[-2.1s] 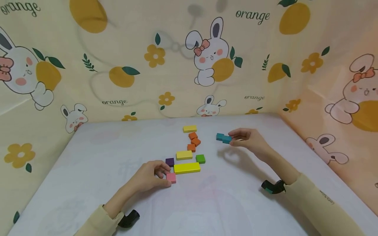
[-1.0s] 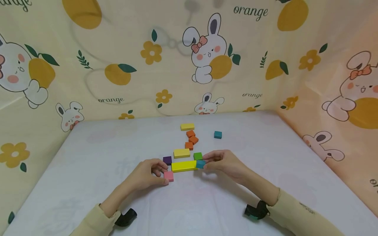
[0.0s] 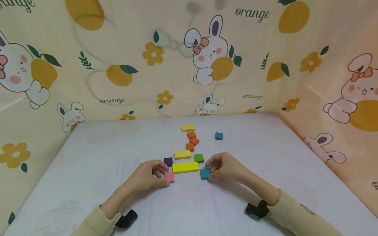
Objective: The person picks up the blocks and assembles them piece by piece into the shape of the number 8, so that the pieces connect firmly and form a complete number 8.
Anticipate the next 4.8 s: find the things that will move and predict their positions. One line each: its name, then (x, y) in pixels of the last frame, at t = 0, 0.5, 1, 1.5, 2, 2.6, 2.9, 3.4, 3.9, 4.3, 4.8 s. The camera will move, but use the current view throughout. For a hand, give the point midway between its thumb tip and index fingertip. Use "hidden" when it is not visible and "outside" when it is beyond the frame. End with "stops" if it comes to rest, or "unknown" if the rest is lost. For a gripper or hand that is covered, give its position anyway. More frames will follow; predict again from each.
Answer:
left hand: (173, 176) (173, 176) (173, 176) (173, 177) (173, 177) (173, 177) (173, 177) (172, 162) (184, 142) (189, 143) (191, 144)

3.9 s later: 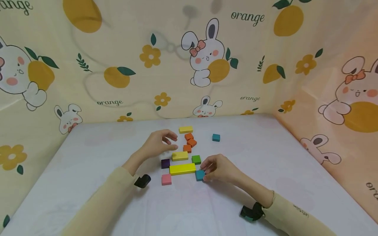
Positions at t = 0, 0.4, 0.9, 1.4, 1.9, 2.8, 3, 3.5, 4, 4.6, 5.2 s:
orange square block: (187, 148) (187, 148) (188, 148) (189, 149) (189, 148) (188, 148) (185, 147) (167, 158) (161, 191) (168, 190) (170, 188)
left hand: (181, 143) (186, 144) (189, 145) (192, 146) (191, 144) (191, 146) (187, 144) (168, 158) (163, 190) (171, 191) (173, 191)

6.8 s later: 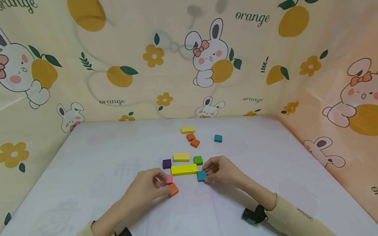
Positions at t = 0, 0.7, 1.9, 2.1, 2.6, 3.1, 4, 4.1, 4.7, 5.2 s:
teal square block: (218, 138) (218, 138) (218, 138) (218, 138) (218, 138) (218, 138) (218, 138) (218, 138) (221, 137) (218, 148)
left hand: (173, 186) (170, 178) stops
right hand: (207, 174) (207, 174) (207, 171) (208, 169) (221, 145) (225, 137) (224, 138) (224, 138) (228, 138) (224, 149)

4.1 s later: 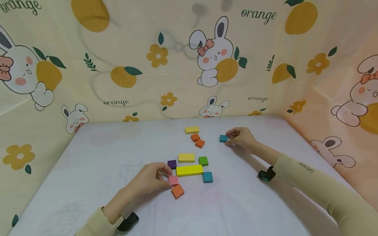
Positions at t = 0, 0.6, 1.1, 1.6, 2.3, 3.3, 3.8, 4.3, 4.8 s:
teal square block: (223, 138) (226, 137) (224, 149) (214, 177) (212, 189) (208, 188) stops
right hand: (229, 138) (233, 138) (230, 150) (221, 178) (219, 189) (217, 188) stops

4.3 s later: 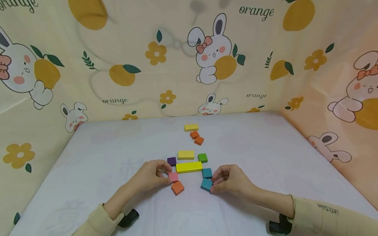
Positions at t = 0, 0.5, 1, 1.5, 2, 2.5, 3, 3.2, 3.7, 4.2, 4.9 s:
right hand: (215, 185) (216, 184) (215, 183) (218, 174) (202, 140) (194, 146) (193, 151) stops

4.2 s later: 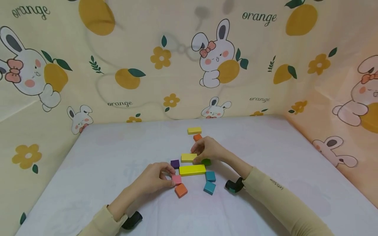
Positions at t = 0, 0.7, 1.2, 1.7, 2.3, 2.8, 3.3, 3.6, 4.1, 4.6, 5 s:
pale yellow rectangular block: (189, 158) (190, 157) (196, 153) (196, 181) (196, 191) (197, 195) stops
left hand: (179, 178) (179, 178) (179, 178) (178, 177) (178, 178) (178, 177) (178, 178) (178, 178) (179, 176) (185, 189) (184, 190)
right hand: (196, 157) (197, 155) (202, 154) (204, 180) (203, 190) (203, 194) stops

